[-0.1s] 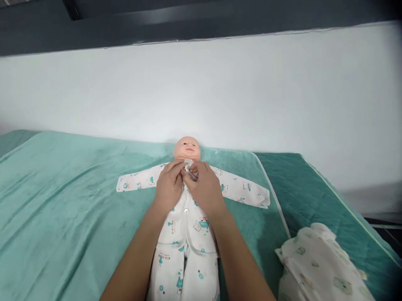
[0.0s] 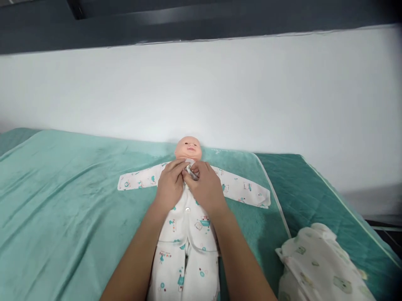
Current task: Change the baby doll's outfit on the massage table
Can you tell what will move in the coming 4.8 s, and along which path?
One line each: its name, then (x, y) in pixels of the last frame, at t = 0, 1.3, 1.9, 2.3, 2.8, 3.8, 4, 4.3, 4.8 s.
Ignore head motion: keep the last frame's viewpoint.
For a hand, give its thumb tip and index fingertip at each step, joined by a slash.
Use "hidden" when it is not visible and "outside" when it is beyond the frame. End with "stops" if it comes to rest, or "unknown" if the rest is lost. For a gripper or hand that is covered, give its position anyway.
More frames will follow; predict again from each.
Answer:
left hand: (181, 171)/(193, 164) (183, 189)/(192, 182) (181, 190)/(192, 182) (182, 190)/(190, 185) (181, 191)/(193, 187) (187, 215)/(187, 214) (187, 215)/(186, 214) (187, 212)/(186, 216) (188, 211)/(190, 210)
right hand: (187, 171)/(192, 172) (189, 196)/(196, 185) (194, 189)/(196, 194) (192, 195)/(192, 193) (195, 191)/(194, 190) (192, 213)/(191, 211) (190, 217)/(189, 213) (191, 215)/(190, 212) (193, 210)/(192, 210)

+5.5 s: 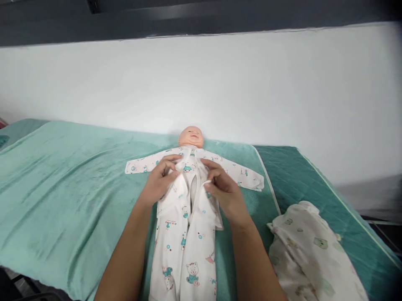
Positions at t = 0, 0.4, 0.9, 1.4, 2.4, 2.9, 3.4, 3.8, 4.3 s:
baby doll: (189, 178) (189, 178) (189, 178) (180, 175) (200, 180) (195, 183) (194, 176) (194, 176) (193, 165)
white baby shirt with teal print: (199, 180) (218, 175) (208, 159) (214, 161) (160, 187) (158, 190) (158, 193) (222, 184) (220, 190)
left hand: (180, 170)/(175, 173) (159, 156)/(158, 151) (155, 155)/(159, 150) (165, 160)/(172, 152) (145, 162)/(157, 155) (149, 169)/(152, 164) (166, 160)/(166, 151) (171, 156)/(177, 148) (220, 164)/(219, 168)
right hand: (205, 182)/(209, 182) (230, 171)/(235, 163) (220, 155)/(214, 152) (180, 156)/(175, 151) (179, 152)/(178, 150) (169, 158)/(169, 154) (204, 154)/(200, 148) (229, 164)/(222, 155) (228, 164)/(224, 159)

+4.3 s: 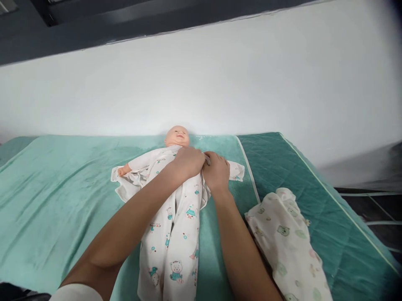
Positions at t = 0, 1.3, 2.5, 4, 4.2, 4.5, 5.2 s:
baby doll: (173, 166) (165, 166) (159, 167) (164, 174) stops
white baby shirt with teal print: (205, 186) (201, 183) (200, 184) (202, 178) stops
white baby pants with teal print: (173, 227) (173, 227) (173, 227) (155, 237) (156, 241) (156, 245) (153, 256)
left hand: (197, 162)/(197, 166) (197, 163)/(200, 162) (193, 163)/(194, 158) (160, 173)/(153, 175) (160, 173)/(153, 175) (156, 183)/(148, 189) (146, 199)/(143, 204)
right hand: (207, 160)/(204, 155) (212, 157)/(209, 161) (239, 156)/(238, 149) (168, 187)/(174, 188) (174, 197)/(180, 199) (175, 191)/(185, 197) (171, 221)/(179, 222)

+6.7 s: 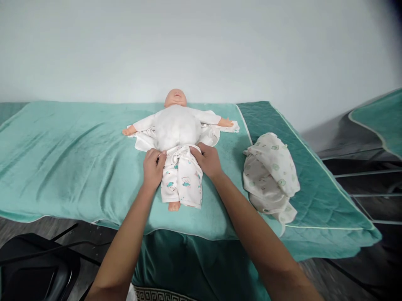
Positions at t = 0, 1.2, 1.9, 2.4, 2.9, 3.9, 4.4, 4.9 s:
baby doll: (177, 128) (177, 128) (177, 128) (177, 128) (177, 128) (178, 132) (144, 125) (107, 125)
white baby pants with teal print: (181, 176) (179, 194) (171, 279) hidden hidden (125, 194) stops
left hand: (164, 153)/(161, 164) (168, 186)/(153, 197) (155, 245)/(137, 238) unknown
right hand: (189, 147)/(200, 156) (190, 198)/(195, 184) outside/(194, 255) unknown

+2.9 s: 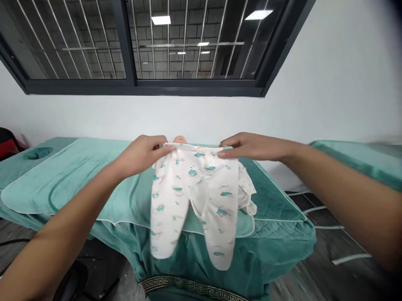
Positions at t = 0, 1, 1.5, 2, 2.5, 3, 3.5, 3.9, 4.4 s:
baby doll: (180, 140) (183, 158) (165, 149) (140, 150) stops
white baby shirt with teal print: (202, 165) (202, 165) (202, 165) (202, 165) (191, 167) (193, 167) (202, 175) (178, 171) (106, 219)
white baby pants with teal print: (195, 188) (163, 176) (163, 176) (163, 176) (162, 170) (184, 173) (202, 167) (172, 167) (103, 222)
right hand: (218, 154)/(229, 154) (181, 147)/(187, 142) unknown

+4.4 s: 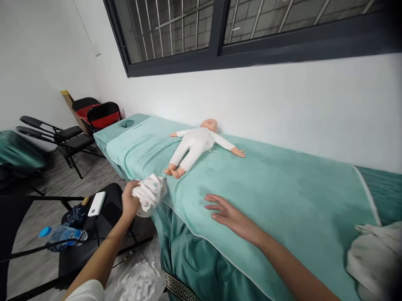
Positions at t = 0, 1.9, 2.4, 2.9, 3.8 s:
white baby shirt with teal print: (151, 192) hidden hidden (132, 205) (132, 205)
white baby pants with teal print: (148, 197) hidden hidden (132, 205) (132, 205)
cream baby shirt with green print: (378, 259) (378, 259) (378, 259) (378, 259) (270, 207)
cream baby pants with green print: (388, 249) (388, 249) (388, 249) (388, 249) (303, 234)

